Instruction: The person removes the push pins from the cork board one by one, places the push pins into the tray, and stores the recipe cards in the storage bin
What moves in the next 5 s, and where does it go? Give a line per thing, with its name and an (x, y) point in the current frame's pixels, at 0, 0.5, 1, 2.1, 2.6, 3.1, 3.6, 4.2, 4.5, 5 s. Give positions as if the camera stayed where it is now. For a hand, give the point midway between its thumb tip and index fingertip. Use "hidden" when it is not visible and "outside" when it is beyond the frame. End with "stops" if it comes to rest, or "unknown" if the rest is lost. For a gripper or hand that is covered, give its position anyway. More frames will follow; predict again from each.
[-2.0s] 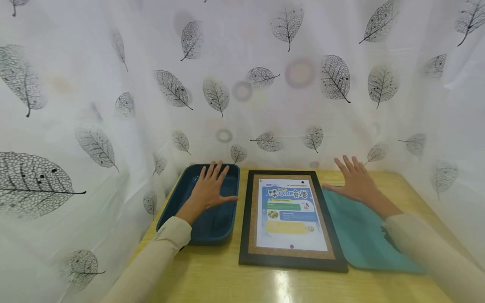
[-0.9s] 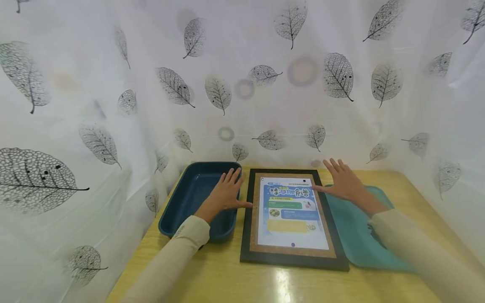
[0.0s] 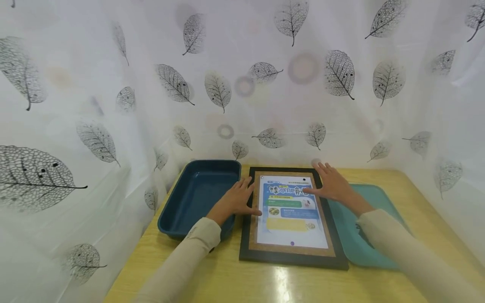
left hand: (258, 198) (261, 199) (266, 200) (267, 204) stops
right hand: (309, 177) (302, 180) (298, 182) (291, 183) (287, 182) (284, 181) (280, 183) (274, 182) (271, 181) (266, 180)

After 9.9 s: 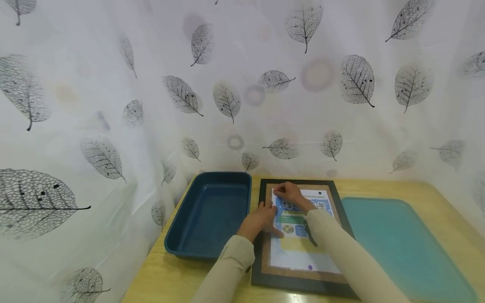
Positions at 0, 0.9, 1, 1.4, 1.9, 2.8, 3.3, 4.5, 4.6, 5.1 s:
small silver push pin: (274, 190) (274, 191) (275, 191) (276, 191) (280, 190) (295, 188) (303, 188) (334, 194) (337, 195) (343, 198)
right hand: (275, 193) (275, 193) (275, 193) (277, 192) (280, 191) (296, 189) (303, 190) (335, 195) (337, 195) (345, 199)

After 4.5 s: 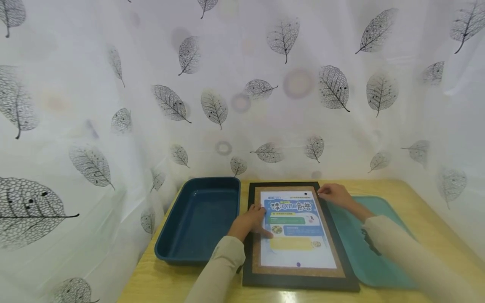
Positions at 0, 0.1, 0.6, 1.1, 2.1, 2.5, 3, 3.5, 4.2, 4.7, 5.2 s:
small silver push pin: (318, 194) (321, 194) (326, 197) (328, 200) (328, 200) hidden hidden hidden hidden hidden hidden
right hand: (319, 194) (321, 195) (328, 198) (331, 202) (330, 203) (326, 199) (318, 198) (310, 197) (305, 193) stops

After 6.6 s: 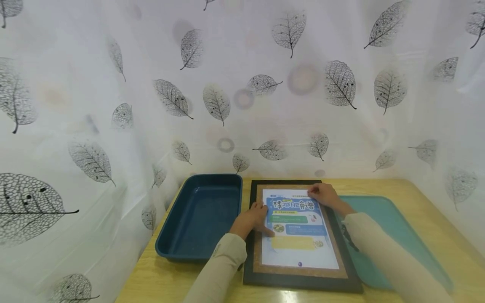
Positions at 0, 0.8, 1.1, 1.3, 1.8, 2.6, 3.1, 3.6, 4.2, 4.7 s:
black push pin: (308, 193) (311, 191) (313, 191) (315, 191) (322, 195) (331, 201) (335, 205) (335, 208) (336, 208) hidden
right hand: (309, 194) (312, 193) (314, 192) (316, 193) (323, 197) (332, 202) (337, 207) (337, 210) (336, 208) (326, 212)

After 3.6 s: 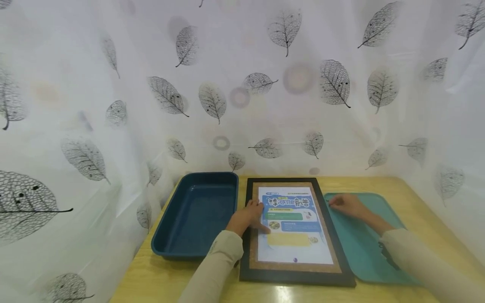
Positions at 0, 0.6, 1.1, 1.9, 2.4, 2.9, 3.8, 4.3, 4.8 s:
right hand: (331, 207) (330, 205) (321, 209) (304, 220) (300, 226) (295, 235) (289, 251) (289, 258) (291, 262)

